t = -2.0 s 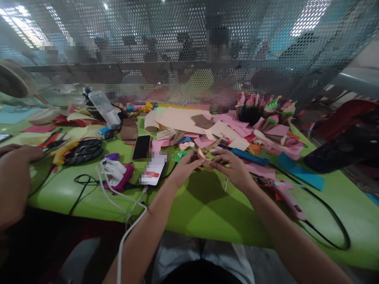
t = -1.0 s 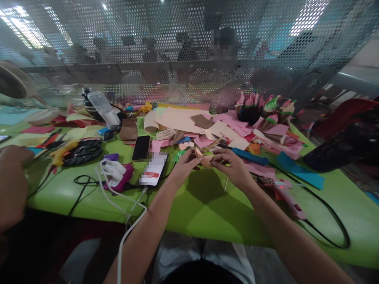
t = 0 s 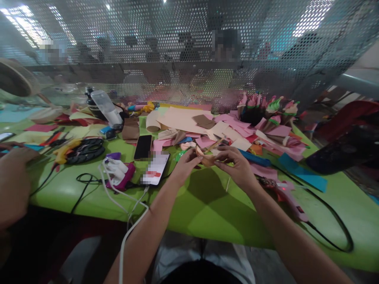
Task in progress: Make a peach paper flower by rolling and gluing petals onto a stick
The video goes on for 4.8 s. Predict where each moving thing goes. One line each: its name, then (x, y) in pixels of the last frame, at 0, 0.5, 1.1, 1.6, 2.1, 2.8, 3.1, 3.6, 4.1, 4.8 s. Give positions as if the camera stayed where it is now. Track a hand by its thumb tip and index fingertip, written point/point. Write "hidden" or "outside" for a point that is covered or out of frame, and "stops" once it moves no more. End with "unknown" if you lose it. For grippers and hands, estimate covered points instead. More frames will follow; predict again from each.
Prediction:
small rolled peach paper petal: (205, 158) (205, 158) (205, 158) (205, 157) (206, 158) (204, 166) (204, 165) (204, 162) (206, 162) (208, 163)
brown paper cone: (179, 137) (179, 137) (179, 137) (179, 137) (179, 137) (179, 137) (179, 137) (179, 137) (184, 137) (189, 136)
left hand: (204, 157)/(203, 153) (206, 158)/(203, 154) (205, 157)/(204, 153) (206, 158)/(204, 153) (206, 157)/(203, 155) (214, 167)/(206, 167) (212, 166)/(206, 164) (210, 164)/(206, 161) (184, 140)/(177, 131) (193, 140)/(192, 134)
right hand: (214, 161)/(214, 160) (211, 162)/(215, 165) (211, 162)/(212, 166) (211, 163)/(214, 166) (211, 163)/(212, 165) (206, 173)/(208, 164) (208, 173)/(210, 172) (207, 168)/(212, 166) (211, 168)/(214, 169) (214, 167)/(213, 167)

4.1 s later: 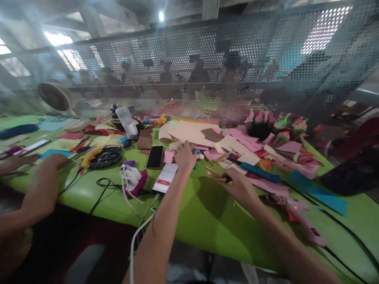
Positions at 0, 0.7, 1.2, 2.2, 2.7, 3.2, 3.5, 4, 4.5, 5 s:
small rolled peach paper petal: (214, 174) (217, 174) (224, 168) hidden hidden hidden hidden hidden hidden hidden
brown paper cone: (193, 148) (199, 148) (212, 166) (212, 173) hidden hidden hidden hidden hidden hidden
creased piece of peach paper: (175, 146) (175, 146) (175, 146) (182, 136) (217, 163) (221, 165) (224, 171) (221, 172) stops
left hand: (194, 151)/(187, 142) (202, 152)/(201, 146) (210, 174)/(209, 162) (214, 170)/(209, 161) (216, 165)/(217, 156) (217, 164)/(216, 165) (216, 164)/(217, 163) (211, 161)/(211, 165) (217, 168)/(213, 157) (208, 166)/(213, 166)
right hand: (219, 180)/(223, 181) (223, 179)/(222, 179) (228, 172)/(225, 165) (186, 138)/(189, 140) (224, 160)/(225, 155) (228, 165)/(228, 166) (231, 165)/(230, 161) (236, 169)/(228, 168) (227, 167)/(228, 161) (232, 169)/(229, 166)

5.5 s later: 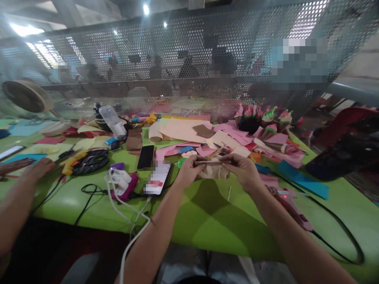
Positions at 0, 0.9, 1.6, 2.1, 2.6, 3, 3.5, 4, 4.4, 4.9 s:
creased piece of peach paper: (213, 168) (211, 165) (215, 164) (228, 156) (232, 154) (231, 156) (223, 169) (221, 169) (216, 170) (211, 170)
left hand: (206, 165)/(207, 160) (205, 165)/(204, 162) (210, 165)/(205, 158) (202, 175)/(201, 168) (204, 168)/(204, 162) (211, 171)/(207, 163) (218, 176)/(209, 175) (220, 180)/(218, 175) (218, 179)/(215, 178) (219, 180)/(214, 177)
right hand: (222, 164)/(219, 160) (222, 164)/(220, 161) (214, 166)/(215, 162) (226, 156)/(227, 155) (233, 155)/(234, 151) (231, 158)/(230, 154) (220, 171)/(213, 170) (218, 168)/(209, 164) (217, 169)/(211, 170) (209, 181)/(207, 177)

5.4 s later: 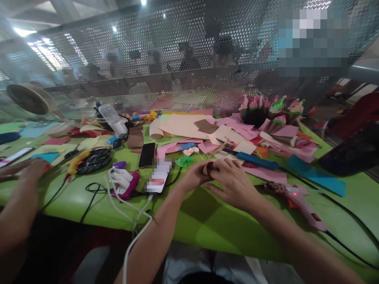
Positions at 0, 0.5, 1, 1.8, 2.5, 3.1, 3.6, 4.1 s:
brown paper cone: (208, 169) (208, 169) (208, 167) (208, 168) (207, 166) hidden hidden (201, 172)
creased piece of peach paper: (215, 169) (217, 171) (219, 172) (219, 167) (219, 162) hidden hidden hidden
wide roll of peach paper: (156, 130) (156, 130) (156, 130) (156, 130) (156, 130) (154, 130) (147, 117) (223, 138)
left hand: (222, 180)/(218, 172) (219, 180)/(215, 172) (221, 179)/(217, 170) (219, 180)/(217, 169) (217, 174)/(209, 162) unknown
right hand: (206, 183)/(207, 178) (207, 182)/(208, 179) (210, 170)/(206, 173) (203, 180)/(206, 176) (213, 161)/(208, 153) (152, 139)/(148, 138) (152, 125)/(147, 112) (235, 134)/(229, 128)

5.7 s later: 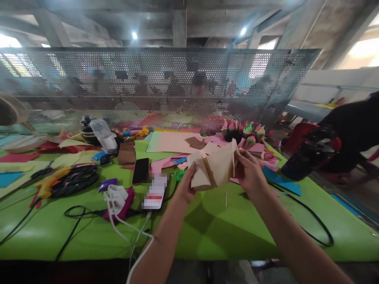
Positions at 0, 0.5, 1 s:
right hand: (234, 153)/(236, 155) (246, 143)/(249, 145) (254, 140)/(253, 141)

